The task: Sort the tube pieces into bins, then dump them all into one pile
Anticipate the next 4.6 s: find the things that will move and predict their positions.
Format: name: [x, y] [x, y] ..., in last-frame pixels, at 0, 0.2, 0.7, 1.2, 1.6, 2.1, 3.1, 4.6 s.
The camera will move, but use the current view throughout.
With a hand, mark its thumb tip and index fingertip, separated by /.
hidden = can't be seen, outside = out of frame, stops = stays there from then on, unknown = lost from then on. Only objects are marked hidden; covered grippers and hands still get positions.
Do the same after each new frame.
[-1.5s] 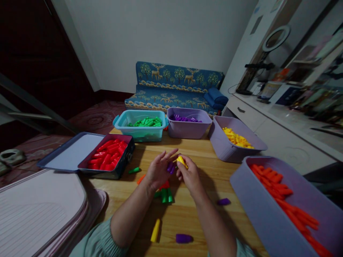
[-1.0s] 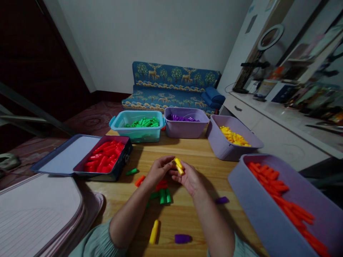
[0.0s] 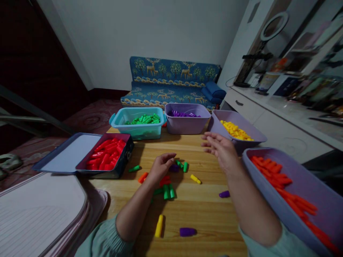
yellow tube piece: [196, 179] [193, 177] [186, 223] [178, 195] [159, 210] [169, 212] [213, 145] hidden
yellow tube piece: [159, 226] [159, 226] [159, 226] [159, 226] [159, 224] [171, 214] hidden hidden
purple tube piece: [188, 232] [188, 232] [182, 232] [185, 203] [186, 185] stops
left hand: [178, 159]/[177, 155] [177, 159]/[176, 156] [176, 159]/[175, 155] [170, 155]/[171, 151] stops
right hand: [208, 138]/[206, 137] [193, 179]/[193, 170] [190, 225]/[180, 216] [179, 199]/[171, 197] [165, 228]/[160, 230] [167, 213]/[164, 212] [230, 141]/[219, 138] [169, 139]/[168, 140]

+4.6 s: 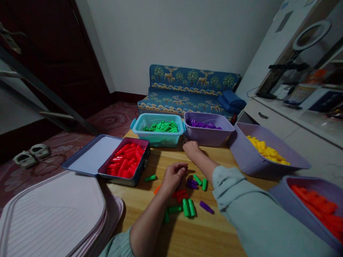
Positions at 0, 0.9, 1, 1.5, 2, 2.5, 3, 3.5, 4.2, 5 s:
pair of orange tube pieces: hidden hidden hidden [183, 145] [194, 163] [191, 168] [195, 174] [193, 172] [192, 178] [198, 170]
left hand: [188, 169]/[188, 166] [188, 169]/[188, 167] [188, 169]/[188, 167] [187, 171]/[188, 170] [184, 167]/[186, 165] [186, 170]/[190, 169] [190, 171]/[191, 168] [196, 174]/[194, 171] [195, 167]/[193, 170] [166, 151]/[189, 150]
right hand: [186, 149]/[185, 150] [177, 146]/[180, 142] [177, 146]/[179, 142] [185, 161]/[183, 153] [205, 177]/[196, 170] [195, 170]/[191, 167] [195, 176]/[193, 175] [195, 172]/[193, 172] [189, 177]/[186, 188] [199, 169]/[192, 177]

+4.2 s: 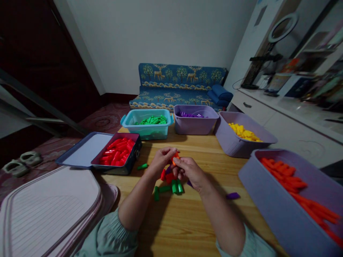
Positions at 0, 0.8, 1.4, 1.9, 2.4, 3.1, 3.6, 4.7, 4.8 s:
pair of orange tube pieces: [175, 158] [180, 150] hidden hidden hidden hidden hidden hidden hidden
green tube piece: [143, 166] [143, 166] [144, 166] [145, 165] [158, 163] [177, 160] [177, 159] hidden hidden
green tube piece: [191, 167] [191, 167] [191, 167] [192, 165] [191, 167] [183, 152] [171, 161] hidden hidden
green tube piece: [186, 166] [186, 166] [186, 166] [186, 166] [185, 167] [176, 151] [177, 150] hidden hidden
left hand: [178, 149]/[179, 154] [153, 138]/[174, 137] [158, 138]/[163, 138] [140, 168]/[146, 163] [144, 169]/[149, 166] [171, 146]/[181, 150] [170, 147]/[179, 149] [145, 96]/[152, 100] [154, 101]/[156, 102]
right hand: [173, 158]/[173, 168] [181, 150]/[177, 158] [275, 152]/[263, 145] [188, 168]/[189, 159] [189, 169]/[187, 167] [181, 155]/[181, 150] [181, 155]/[176, 147] [182, 155]/[178, 154] [182, 155]/[178, 154]

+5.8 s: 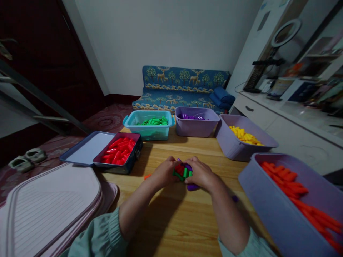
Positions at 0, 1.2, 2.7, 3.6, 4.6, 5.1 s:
purple tube piece: [235, 198] [227, 193] [178, 160] hidden hidden hidden
bunch of purple tube pieces: [177, 171] [177, 171] [177, 171] [177, 171] [186, 157] [192, 158]
left hand: [179, 181]/[183, 167] [179, 180]/[179, 171] [162, 152]/[180, 148] [143, 149]/[160, 144] [183, 180]/[184, 174] [181, 173]/[182, 171]
right hand: [186, 183]/[182, 164] [226, 194]/[224, 193] [181, 151]/[180, 153] [200, 110]/[203, 104] [185, 159]/[184, 154] [189, 159]/[188, 158]

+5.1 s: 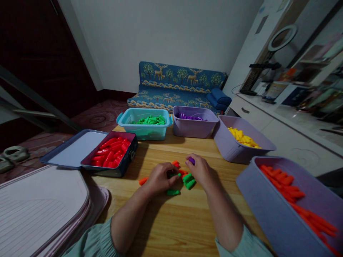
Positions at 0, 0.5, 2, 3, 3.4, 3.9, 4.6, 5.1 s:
bunch of purple tube pieces: [191, 160] [184, 156] [169, 163] [179, 163] [199, 123] hidden hidden hidden
bunch of green tube pieces: [189, 181] [189, 181] [189, 181] [189, 181] [189, 181] [189, 181] [187, 179] [176, 166]
left hand: [179, 176]/[180, 173] [161, 151]/[172, 154] [163, 160]/[165, 145] [163, 152]/[172, 148] [168, 157]/[172, 156] [176, 164]/[177, 163] [177, 184]/[181, 180] [173, 158]/[180, 163]
right hand: [187, 161]/[186, 160] [179, 155]/[179, 152] [168, 162]/[164, 160] [182, 155]/[177, 158] [200, 119]/[200, 116] [195, 126]/[196, 124] [188, 183]/[189, 176] [180, 162]/[180, 162]

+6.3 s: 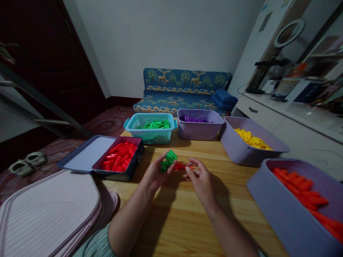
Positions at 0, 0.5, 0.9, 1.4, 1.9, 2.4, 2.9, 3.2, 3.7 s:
orange tube piece: [150, 184] [150, 184] [150, 184] [164, 175] [178, 169] [178, 166] [178, 162] [178, 160] [184, 166]
bunch of orange tube pieces: [182, 166] [182, 166] [182, 166] [182, 166] [186, 169] [185, 169] [186, 170] [190, 166] [191, 170]
right hand: [187, 167]/[189, 161] [190, 165]/[192, 160] [195, 166]/[195, 166] [191, 176]/[192, 175] [190, 172]/[187, 170] [190, 172]/[184, 169] [188, 173]/[185, 170] [189, 167]/[191, 165] [184, 169]/[185, 162]

